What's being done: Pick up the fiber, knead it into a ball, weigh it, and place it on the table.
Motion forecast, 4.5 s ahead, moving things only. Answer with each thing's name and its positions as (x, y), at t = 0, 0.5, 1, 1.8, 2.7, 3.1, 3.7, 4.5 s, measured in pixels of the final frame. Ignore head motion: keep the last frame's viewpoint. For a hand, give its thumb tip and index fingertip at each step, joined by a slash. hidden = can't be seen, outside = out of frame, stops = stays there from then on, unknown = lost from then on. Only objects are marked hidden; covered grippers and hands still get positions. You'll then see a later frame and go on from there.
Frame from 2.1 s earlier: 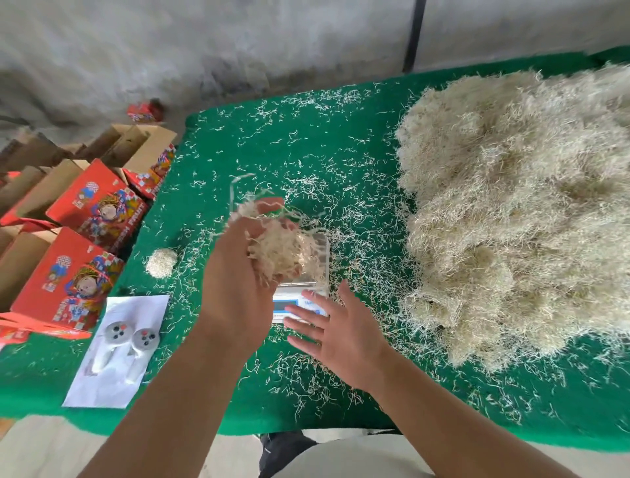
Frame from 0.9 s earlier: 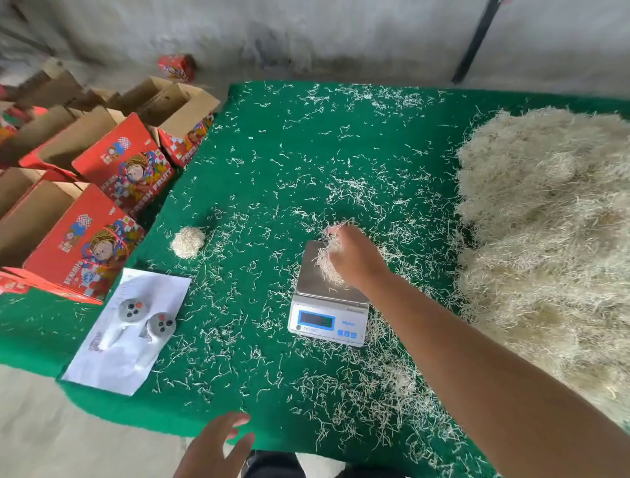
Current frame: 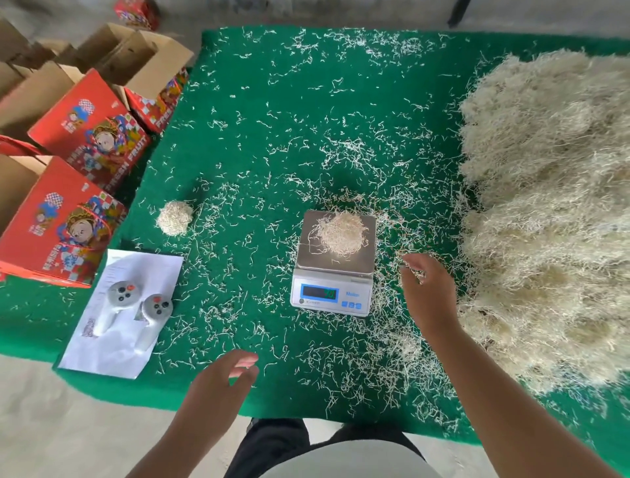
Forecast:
pale shredded fiber ball: (342, 233) (342, 233) (342, 233) (355, 235) (448, 240) (559, 241) (523, 236) (624, 266)
left hand: (253, 369)/(260, 359) (271, 382)/(279, 370) (317, 334)/(286, 283) (364, 244)/(359, 233) (437, 173)/(467, 211) outside/(598, 148) (523, 188)/(547, 216) outside
right hand: (406, 267)/(405, 256) (415, 285)/(411, 275) (412, 345)/(405, 335) (506, 472)/(474, 472) (441, 207)/(408, 199) (486, 175)/(477, 209) outside/(592, 138) (565, 206)/(509, 229)

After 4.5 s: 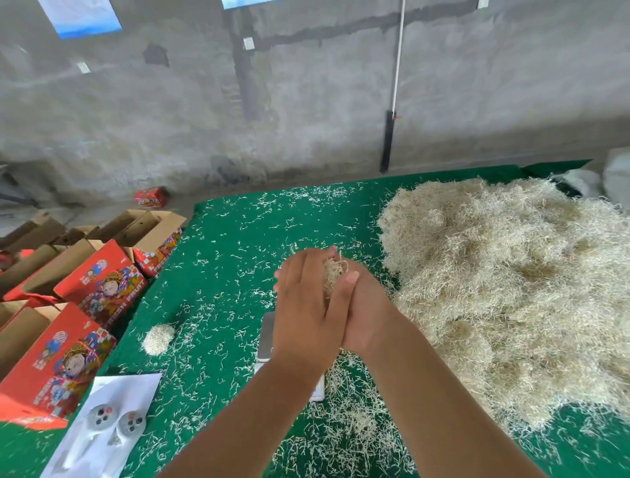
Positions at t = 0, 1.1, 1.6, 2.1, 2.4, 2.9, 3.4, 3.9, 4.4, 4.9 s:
pale shredded fiber ball: (334, 279) (328, 277) (277, 275) (294, 263) (274, 264) (293, 263) (291, 269) (281, 269) (277, 268) (259, 255)
left hand: (343, 268)/(337, 255) (343, 263)/(339, 236) (249, 232)/(258, 269) (308, 276)/(286, 230) (267, 289)/(273, 242) (296, 276)/(298, 246) (292, 284)/(299, 238) (279, 273)/(287, 260) (281, 273)/(291, 247) (265, 260)/(272, 233)
right hand: (321, 261)/(301, 275) (324, 241)/(299, 250) (293, 248)/(259, 269) (292, 254)/(282, 251) (274, 251)/(258, 275) (271, 251)/(258, 266) (282, 256)/(261, 262) (280, 245)/(251, 264) (272, 252)/(252, 264) (246, 233)/(233, 242)

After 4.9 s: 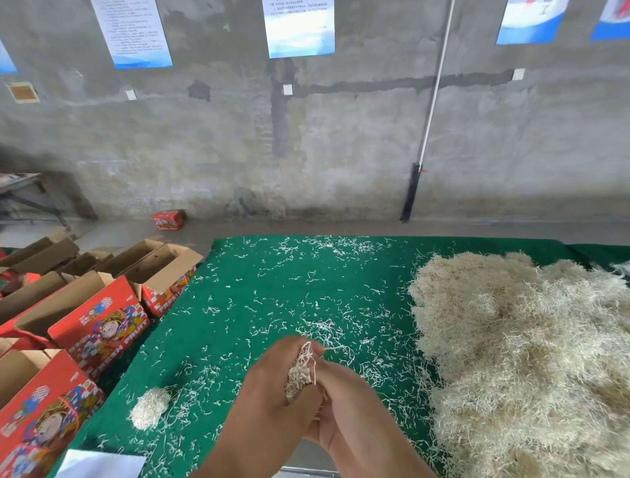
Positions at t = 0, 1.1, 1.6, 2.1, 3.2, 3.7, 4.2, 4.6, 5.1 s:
pale shredded fiber ball: (301, 373) (224, 345) (213, 306) hidden (233, 262) stops
left hand: (312, 390)/(326, 352) (223, 358)/(220, 325) (213, 313)/(206, 292) unknown
right hand: (294, 353)/(276, 366) (245, 324)/(234, 341) (281, 337)/(309, 335) unknown

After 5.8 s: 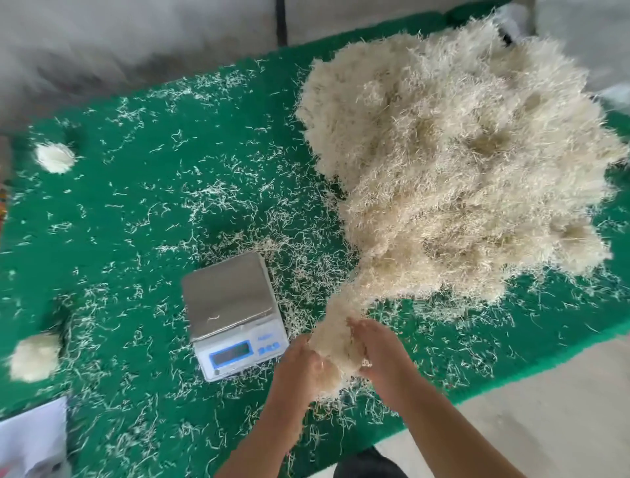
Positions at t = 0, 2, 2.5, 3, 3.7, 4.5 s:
pale shredded fiber ball: (335, 345) (251, 386) (272, 378) (238, 336) (305, 312) (375, 275)
left hand: (319, 357)/(324, 337) (220, 400)/(192, 395) (241, 379)/(222, 355) (191, 333)/(202, 350) (306, 281)/(368, 326) (340, 326)/(364, 251)
right hand: (349, 319)/(345, 327) (492, 183)/(478, 201) (356, 320)/(332, 296) (403, 310)/(394, 342) (344, 373)/(294, 394) (421, 244)/(324, 259)

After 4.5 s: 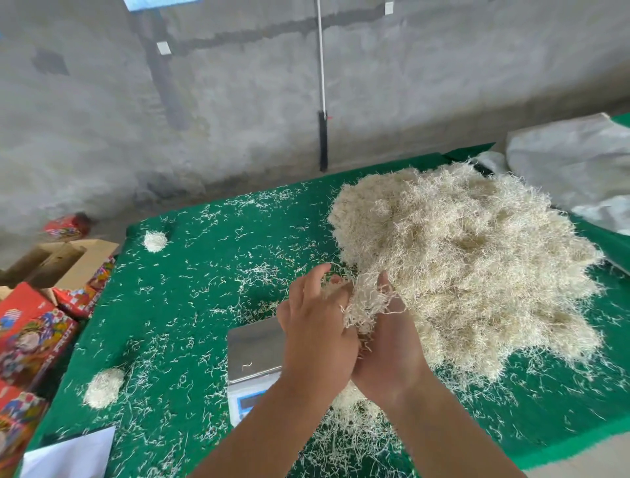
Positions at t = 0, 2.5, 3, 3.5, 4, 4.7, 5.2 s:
pale shredded fiber ball: (359, 304) (338, 330) (337, 341) (310, 372) (273, 344) (257, 340) (259, 343)
left hand: (337, 330)/(352, 286) (329, 273)/(346, 283) (315, 313)/(339, 293) (307, 383)/(295, 346) outside outside outside

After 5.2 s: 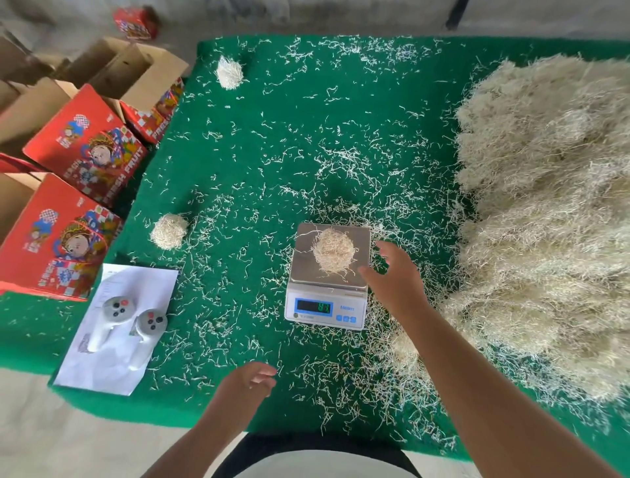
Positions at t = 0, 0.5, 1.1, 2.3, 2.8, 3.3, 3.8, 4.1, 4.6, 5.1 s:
loose tuft of pale fiber: (406, 350) (406, 350) (404, 373) (343, 384) (277, 342) (374, 229) (331, 245) stops
left hand: (267, 386)/(276, 377) (280, 400)/(288, 391) (304, 394)/(311, 388) (307, 382)/(316, 391) (258, 349)/(262, 359) (347, 225)/(352, 225) (304, 240)/(297, 249) (266, 268)/(271, 268) (272, 253)/(275, 252) (358, 241)/(334, 197)
right hand: (359, 264)/(378, 241) (379, 290)/(388, 271) (390, 371)/(382, 362) (443, 362)/(441, 353) (459, 371)/(483, 343) (454, 415)/(473, 390) (464, 440)/(484, 416) (440, 411)/(448, 392) (439, 427)/(440, 413) outside/(449, 465)

